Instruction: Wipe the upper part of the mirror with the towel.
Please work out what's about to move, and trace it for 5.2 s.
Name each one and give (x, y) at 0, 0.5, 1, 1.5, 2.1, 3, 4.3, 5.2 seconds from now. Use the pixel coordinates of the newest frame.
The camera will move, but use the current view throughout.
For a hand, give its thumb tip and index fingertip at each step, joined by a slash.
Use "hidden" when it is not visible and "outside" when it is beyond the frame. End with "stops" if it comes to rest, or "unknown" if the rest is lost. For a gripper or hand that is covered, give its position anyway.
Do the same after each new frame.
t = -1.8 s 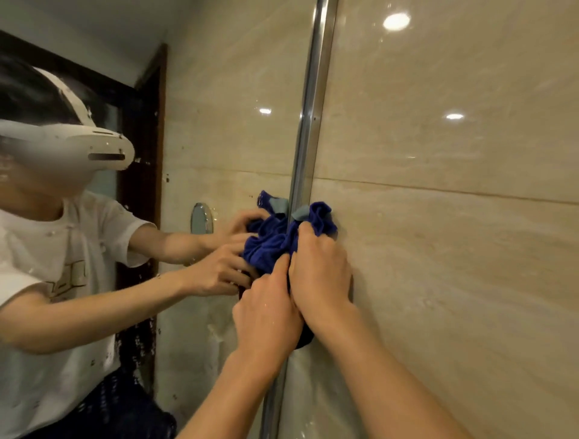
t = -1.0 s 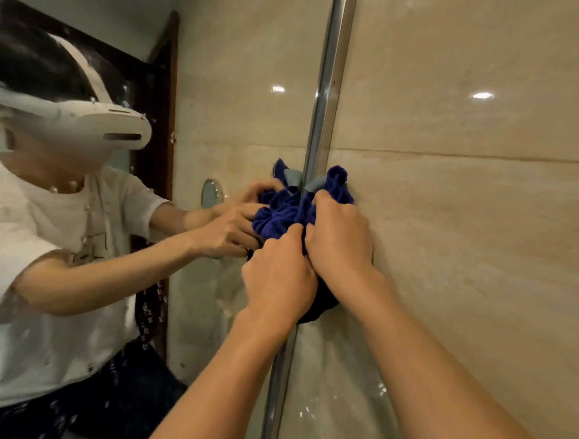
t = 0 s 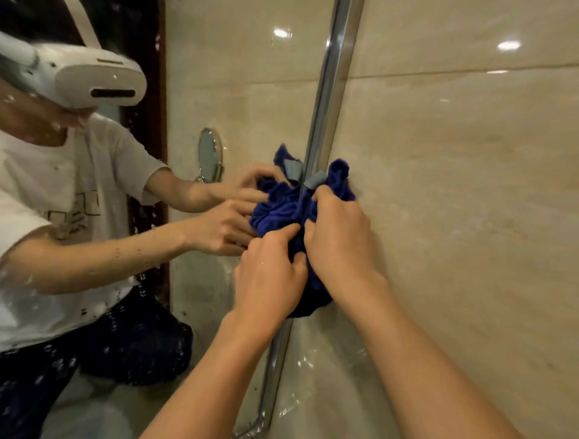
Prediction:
blue towel: (301, 228) (298, 265) (325, 52) (329, 68) (306, 198) (299, 233) (277, 366) (281, 346)
left hand: (301, 247)/(305, 224) (299, 282)/(302, 273) (332, 87)/(333, 84) (325, 105)/(334, 83) (306, 220)/(299, 186) (294, 247)/(286, 215) (278, 394)/(274, 364) (279, 368)/(278, 336)
right hand: (312, 211)/(314, 198) (309, 246)/(309, 237) (357, 32)/(349, 28) (355, 52)/(353, 26) (319, 181)/(321, 166) (312, 212)/(319, 194) (277, 392)/(284, 361) (288, 351)/(287, 329)

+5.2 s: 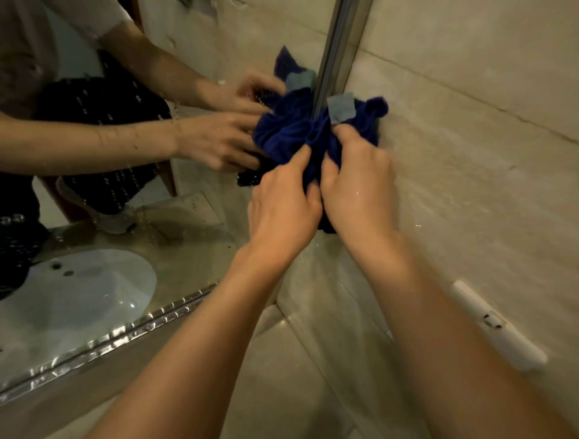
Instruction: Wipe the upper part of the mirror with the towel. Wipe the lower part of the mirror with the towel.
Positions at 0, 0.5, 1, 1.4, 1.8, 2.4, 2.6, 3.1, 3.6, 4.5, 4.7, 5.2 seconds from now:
blue towel: (319, 149) (286, 250) (284, 258) (280, 270) (285, 263) (285, 329) (274, 334) (157, 404) outside hidden hidden hidden
left hand: (315, 176)/(313, 141) (285, 266)/(286, 247) (283, 274)/(278, 247) (278, 286)/(277, 259) (284, 275)/(279, 252) (271, 337)/(273, 310) (263, 322)/(258, 309) (100, 400)/(117, 365) outside unknown
right hand: (330, 151)/(328, 127) (295, 246)/(296, 235) (291, 256)/(295, 241) (291, 264)/(290, 259) (295, 260)/(293, 246) (288, 306)/(284, 305) (273, 307)/(269, 300) (187, 337)/(172, 312) outside unknown

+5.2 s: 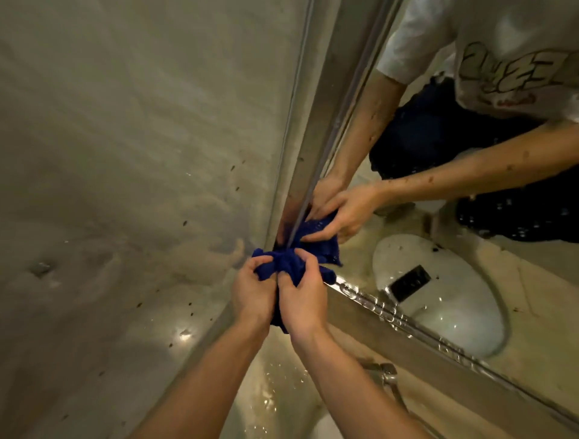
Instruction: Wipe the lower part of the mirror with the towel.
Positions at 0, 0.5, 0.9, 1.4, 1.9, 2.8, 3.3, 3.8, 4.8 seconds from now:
blue towel: (286, 270) (289, 264) (286, 273) (291, 269) (300, 241) (297, 265) (301, 239) (296, 246) (306, 205)
left hand: (281, 279)/(275, 260) (286, 272)/(274, 259) (284, 282)/(284, 265) (291, 273)/(276, 258) (292, 237)/(283, 230) (275, 248)/(265, 223) (279, 224)/(279, 200) (278, 238)/(276, 212) (289, 212)/(282, 182)
right hand: (281, 272)/(292, 247) (284, 264)/(291, 246) (286, 277)/(287, 258) (292, 267)/(296, 256) (309, 238)/(315, 227) (296, 270)/(300, 253) (315, 247)/(319, 220) (306, 252)/(308, 228) (318, 211)/(330, 196)

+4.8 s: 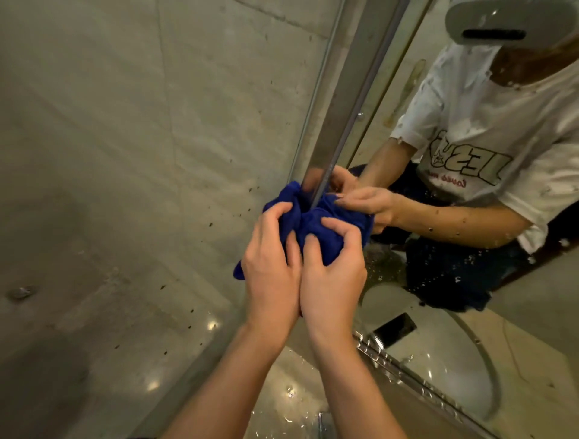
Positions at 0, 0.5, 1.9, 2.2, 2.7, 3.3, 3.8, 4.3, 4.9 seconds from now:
blue towel: (302, 228) (317, 195) outside (381, 36) outside outside hidden hidden outside
left hand: (287, 234)/(284, 208) (304, 203)/(299, 158) outside (371, 74)/(342, 2) outside outside unknown
right hand: (311, 233)/(321, 221) (329, 195)/(345, 179) outside (403, 24)/outside unknown

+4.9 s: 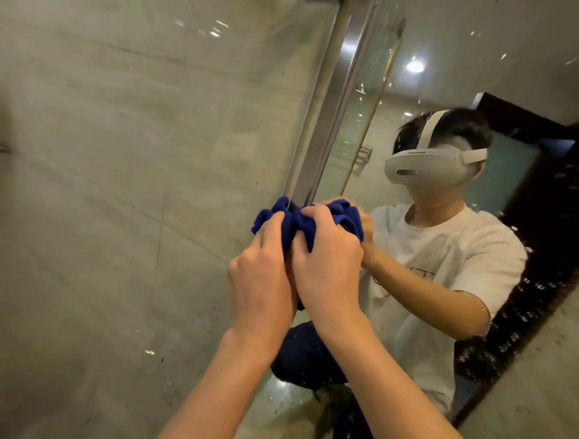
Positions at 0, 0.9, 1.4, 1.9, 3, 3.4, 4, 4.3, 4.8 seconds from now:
blue towel: (293, 229) (329, 119) (340, 98) (322, 141) outside outside outside outside outside
left hand: (292, 253)/(284, 220) (322, 109)/(317, 89) (335, 81)/(332, 60) (318, 134)/(316, 118) outside outside outside outside outside
right hand: (300, 228)/(299, 211) (345, 107)/(342, 87) (357, 77)/(350, 61) (337, 129)/(329, 116) outside outside outside outside outside

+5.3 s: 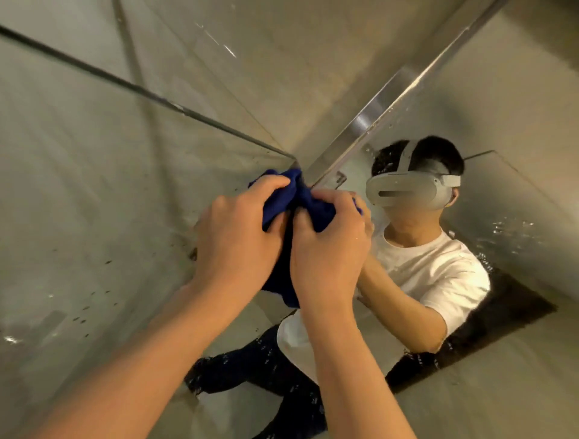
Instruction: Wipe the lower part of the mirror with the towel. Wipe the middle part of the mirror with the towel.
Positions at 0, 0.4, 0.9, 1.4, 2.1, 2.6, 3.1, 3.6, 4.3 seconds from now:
blue towel: (293, 205) (309, 191) (378, 118) (400, 110) (481, 45) (456, 68) (483, 33) (488, 40) (550, 63)
left hand: (288, 207)/(291, 177) (302, 198)/(301, 164) (375, 106)/(379, 77) (400, 76)/(405, 36) outside outside outside outside outside
right hand: (304, 206)/(307, 188) (320, 191)/(323, 177) (387, 107)/(392, 87) (417, 81)/(417, 58) outside (482, 1)/outside outside outside outside

